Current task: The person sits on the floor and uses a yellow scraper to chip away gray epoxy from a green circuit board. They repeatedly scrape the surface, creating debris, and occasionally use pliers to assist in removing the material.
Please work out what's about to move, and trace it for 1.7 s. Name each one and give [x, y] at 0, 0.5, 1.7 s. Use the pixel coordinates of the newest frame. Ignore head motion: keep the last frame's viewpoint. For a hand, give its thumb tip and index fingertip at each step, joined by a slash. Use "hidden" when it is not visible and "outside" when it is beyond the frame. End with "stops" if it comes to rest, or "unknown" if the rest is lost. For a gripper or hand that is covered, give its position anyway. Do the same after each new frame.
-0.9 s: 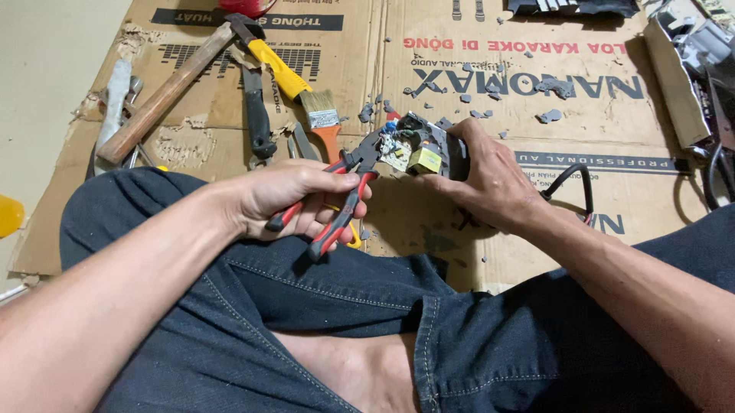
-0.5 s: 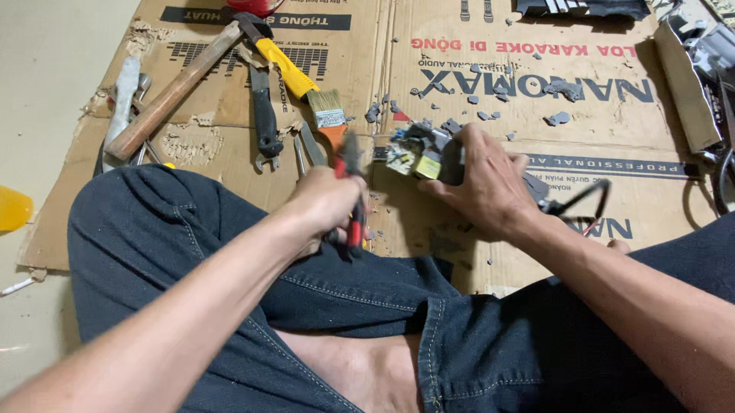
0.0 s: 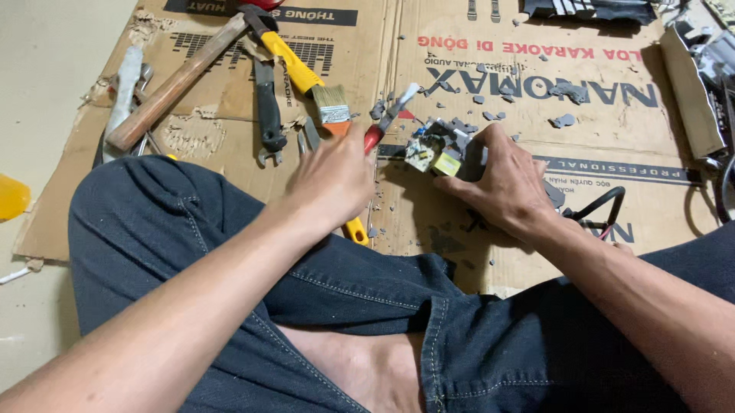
red and black handled pliers: [377, 132] [369, 161] [382, 161]
circuit board in gray epoxy with cable: [462, 155] [453, 174] [448, 172]
left hand: [363, 173]/[366, 153] [322, 188]/[350, 151] [370, 201]/[365, 190]
right hand: [445, 181]/[475, 155] [436, 198]/[461, 163] [425, 200]/[461, 160]

